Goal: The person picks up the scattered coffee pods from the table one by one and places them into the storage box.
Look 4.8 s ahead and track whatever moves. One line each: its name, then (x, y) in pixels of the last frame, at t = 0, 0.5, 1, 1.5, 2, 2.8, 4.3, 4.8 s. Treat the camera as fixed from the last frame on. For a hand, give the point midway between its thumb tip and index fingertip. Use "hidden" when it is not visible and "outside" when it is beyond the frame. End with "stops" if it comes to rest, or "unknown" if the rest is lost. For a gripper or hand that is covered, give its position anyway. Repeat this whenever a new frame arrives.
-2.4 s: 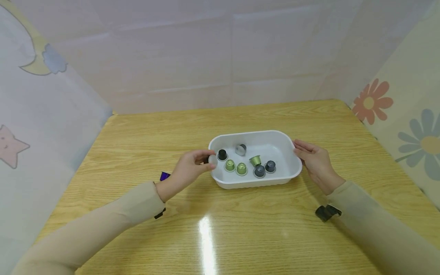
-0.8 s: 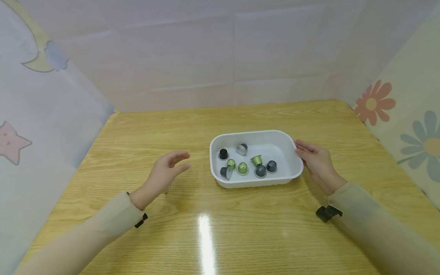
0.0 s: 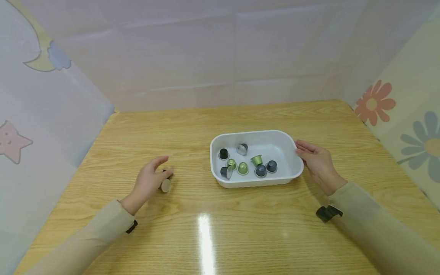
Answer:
purple coffee pod: (167, 173) (167, 173) (166, 173) (165, 169) (170, 161) (189, 156) (219, 155) (234, 151)
left hand: (173, 164) (169, 167) (169, 170) (169, 167) (175, 160) (193, 155) (225, 155) (240, 152)

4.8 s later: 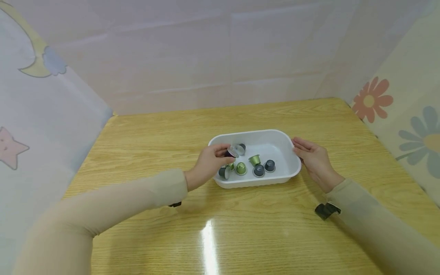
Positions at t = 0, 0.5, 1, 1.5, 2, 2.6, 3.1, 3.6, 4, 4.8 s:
purple coffee pod: (232, 152) (236, 149) (242, 158) stops
left hand: (237, 153) (242, 150) (245, 149) (227, 145) (208, 146) (190, 149) (178, 151) (174, 162) (171, 170) (170, 182)

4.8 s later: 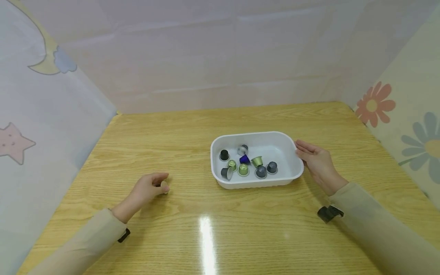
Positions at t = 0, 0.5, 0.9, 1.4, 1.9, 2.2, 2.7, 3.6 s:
dark gray coffee pod: (162, 186) (163, 183) (171, 180) (184, 171) (201, 165) (213, 163) (223, 158) (244, 142)
left hand: (173, 182) (175, 185) (182, 178) (195, 169) (213, 163) (226, 162) (236, 158) (257, 142)

